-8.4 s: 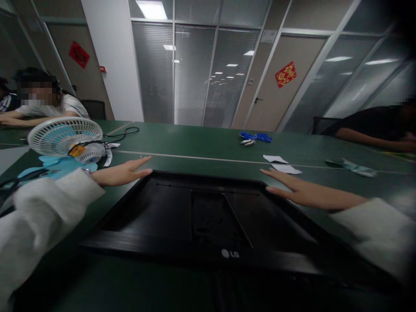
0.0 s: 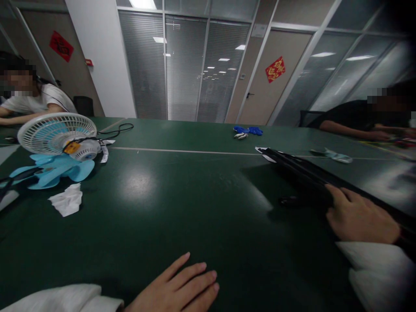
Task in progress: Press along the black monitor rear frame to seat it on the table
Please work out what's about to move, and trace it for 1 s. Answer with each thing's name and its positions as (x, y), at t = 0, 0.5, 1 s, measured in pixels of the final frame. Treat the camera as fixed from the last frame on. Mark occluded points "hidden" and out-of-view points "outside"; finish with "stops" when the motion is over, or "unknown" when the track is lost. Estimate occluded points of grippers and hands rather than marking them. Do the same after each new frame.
black LG monitor frame: (322, 180) (314, 175) (304, 169)

